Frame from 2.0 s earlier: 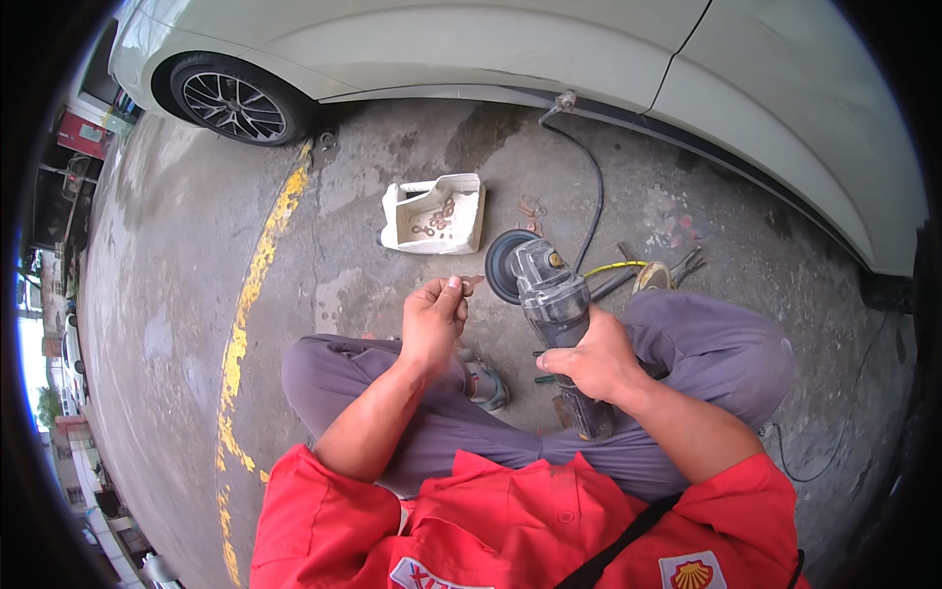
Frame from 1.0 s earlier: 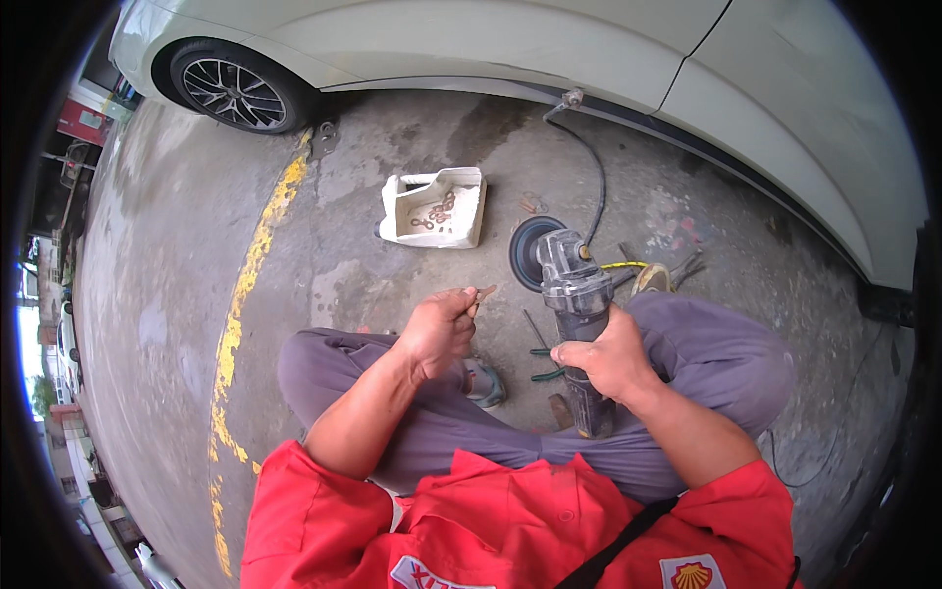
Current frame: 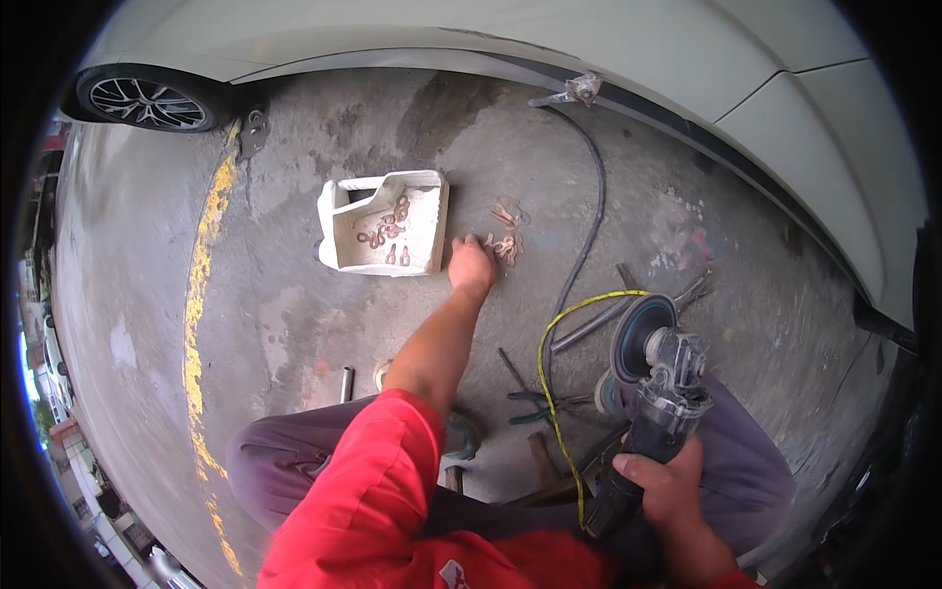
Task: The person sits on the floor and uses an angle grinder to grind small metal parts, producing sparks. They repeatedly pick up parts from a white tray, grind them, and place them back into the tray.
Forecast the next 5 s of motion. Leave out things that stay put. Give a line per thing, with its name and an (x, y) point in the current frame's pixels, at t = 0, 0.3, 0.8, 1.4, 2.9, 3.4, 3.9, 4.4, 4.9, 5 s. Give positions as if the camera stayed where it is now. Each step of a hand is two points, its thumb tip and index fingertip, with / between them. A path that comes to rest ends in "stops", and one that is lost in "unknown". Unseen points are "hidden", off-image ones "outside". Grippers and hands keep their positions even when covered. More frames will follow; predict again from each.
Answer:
angle grinder: (661, 406) (657, 409) (609, 439) (582, 458) (603, 439) (607, 412) (595, 420) (602, 419) (593, 425) (594, 420)
small copper pull tab: hidden (488, 254) (426, 354) (446, 385) (481, 385) (484, 372) (487, 386) (487, 379) (483, 391) (485, 389)
left hand: (487, 245)/(477, 244) (488, 257)/(480, 257) (415, 365)/(423, 363) (436, 400)/(433, 391) (460, 392)/(463, 391) (466, 375)/(472, 384) (471, 383)/(477, 392) (472, 382)/(478, 396) (474, 386)/(479, 398) (471, 391)/(479, 398)
right hand: (623, 460)/(635, 431) (617, 461)/(630, 431) (566, 496)/(577, 458) (552, 504)/(560, 472) (582, 482)/(592, 461) (581, 461)/(590, 425) (572, 472)/(582, 436) (576, 468)/(585, 435) (570, 474)/(579, 435) (571, 467)/(579, 429)

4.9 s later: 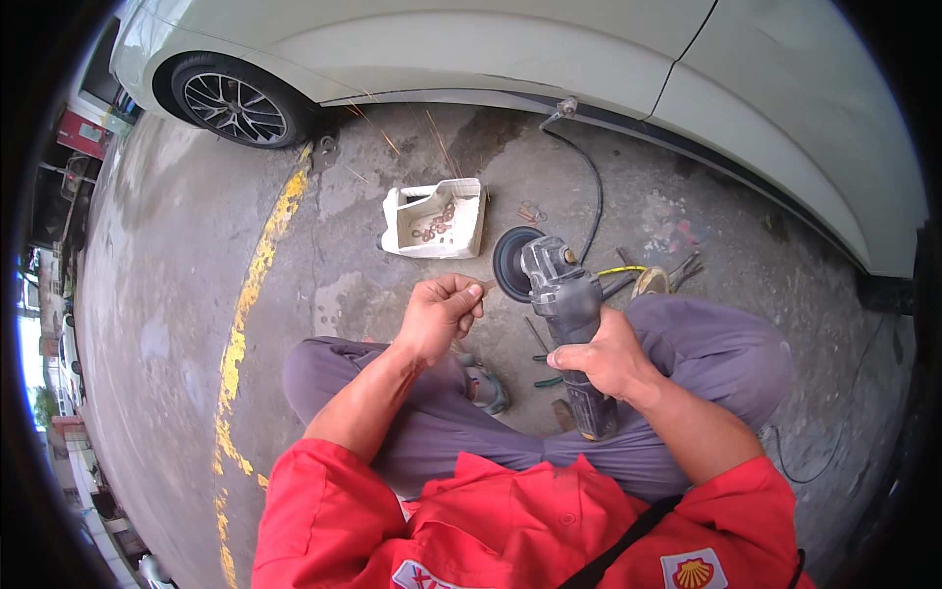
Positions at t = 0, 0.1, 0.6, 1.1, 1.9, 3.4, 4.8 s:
left hand: (478, 285)/(482, 297) (475, 286)/(481, 295) (465, 274)/(472, 274) (463, 267)/(476, 287) (461, 273)/(469, 283) (459, 266)/(466, 286) (475, 280)/(478, 293)

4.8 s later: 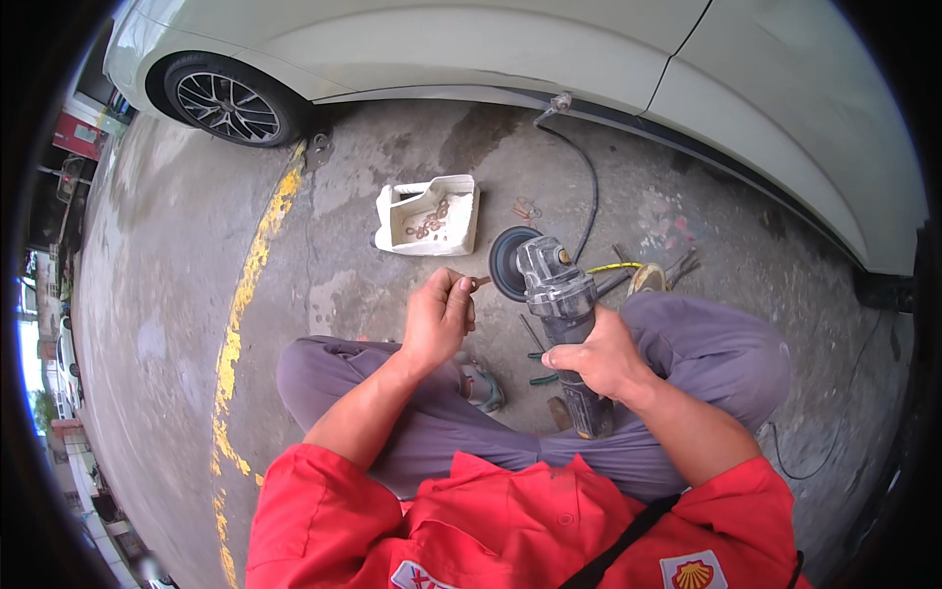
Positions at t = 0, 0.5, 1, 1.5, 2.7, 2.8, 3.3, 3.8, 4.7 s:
angle grinder: (562, 311) (567, 309) (570, 311) (591, 302) (631, 303) (627, 298) (593, 300) (576, 311) (579, 311)
small copper pull tab: (480, 281) (475, 277) (474, 279) (467, 264) hidden hidden hidden hidden hidden
small copper pull tab: hidden hidden hidden hidden (495, 251) (485, 244) (495, 267) (501, 289) (495, 289)
left hand: (465, 279)/(468, 293) (466, 283)/(467, 283) (459, 285)/(462, 282) (453, 264)/(464, 271) (495, 253)/(492, 256) (485, 245)/(483, 249) (484, 270)/(487, 285) (490, 288)/(495, 304) (487, 290)/(489, 308)
right hand: (548, 353)/(559, 331) (551, 355)/(554, 325) (555, 349)/(559, 330) (570, 341)/(574, 318) (608, 338)/(613, 320) (602, 330)/(608, 311) (569, 344)/(575, 313) (559, 361)/(562, 335) (562, 359)/(562, 333)

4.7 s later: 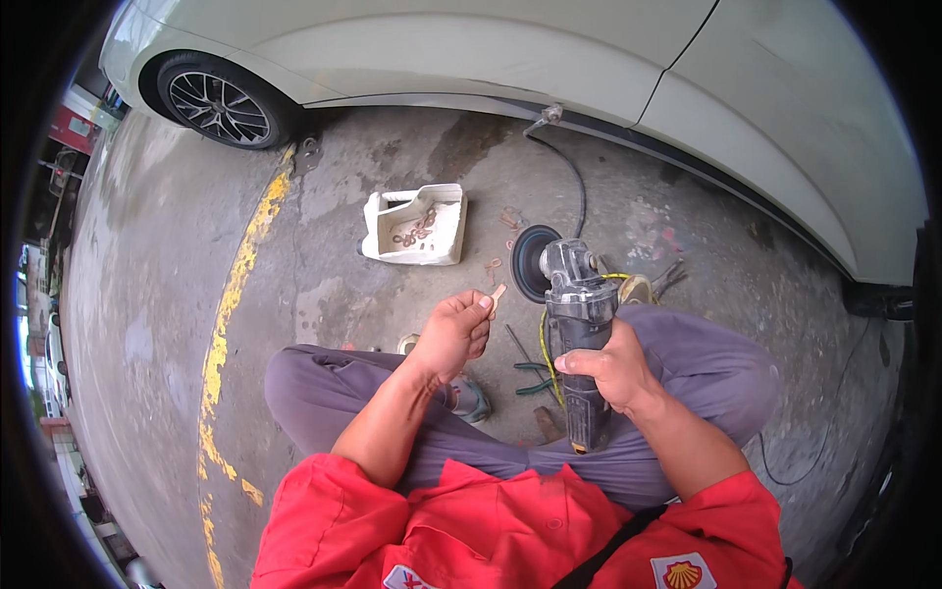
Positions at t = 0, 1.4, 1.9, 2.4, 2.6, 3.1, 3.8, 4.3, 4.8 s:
angle grinder: (578, 317) (573, 321) (581, 316) (562, 328) stops
small copper pull tab: (496, 296) (499, 300) (481, 291) (474, 290) stops
left hand: (488, 297)/(490, 314) (493, 299)/(491, 317) (475, 300)/(468, 310) (459, 305)/(460, 295) (462, 304)/(465, 297) (463, 305)/(464, 296) (464, 300)/(461, 299) (465, 295)/(466, 302) (459, 307)/(463, 297)
right hand: (563, 362)/(562, 337) (554, 366)/(561, 346) (560, 358)/(563, 335) (546, 371)/(552, 352) stops

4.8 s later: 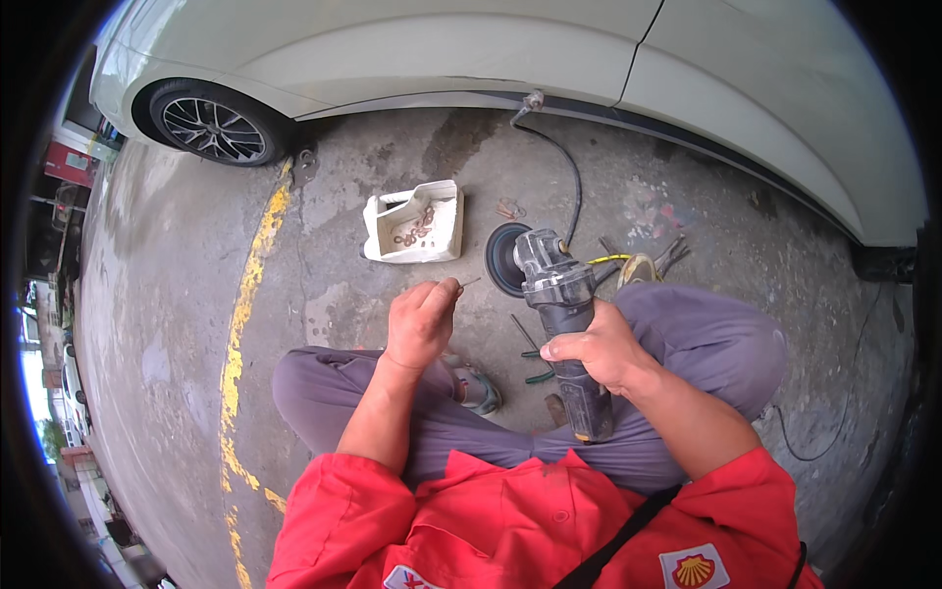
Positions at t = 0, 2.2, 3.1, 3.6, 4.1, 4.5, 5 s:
left hand: (455, 296)/(457, 285) (467, 283)/(472, 301) (468, 287)/(475, 287) (459, 277)/(467, 280) (457, 274)/(466, 275) (463, 280)/(468, 280) (451, 272)/(462, 277)

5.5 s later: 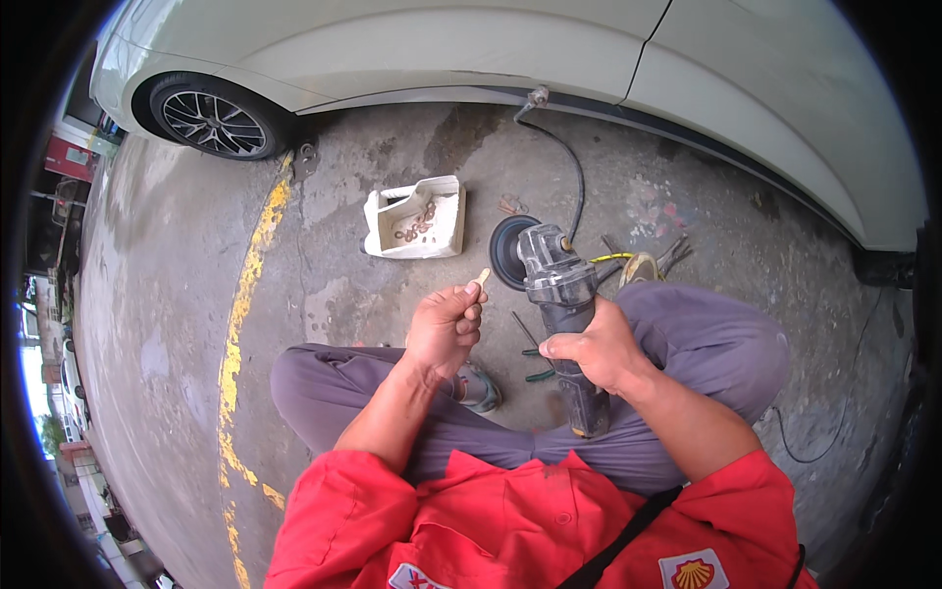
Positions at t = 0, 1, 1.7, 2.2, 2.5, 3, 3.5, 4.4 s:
angle grinder: (562, 302) (564, 301) (561, 305) (620, 298) (627, 296) (619, 293) (594, 275) (567, 299)
small copper pull tab: (481, 280) (485, 287) (477, 278) (410, 220) hidden hidden hidden hidden
small copper pull tab: hidden hidden hidden (490, 254) (490, 254) (485, 245) (481, 234) (482, 282)
left hand: (469, 282)/(477, 295) (474, 290)/(478, 307) (470, 289)/(469, 289) (410, 220)/(414, 230) (475, 245)/(474, 239) (499, 267)/(492, 265) (475, 232)/(475, 233) (471, 282)/(474, 293)
right hand: (545, 348)/(552, 318) (547, 347)/(552, 322) (547, 348)/(550, 325) (601, 329)/(605, 308) (602, 326)/(611, 309) (598, 325)/(604, 309) (567, 310)/(578, 290) (554, 349)/(559, 321)

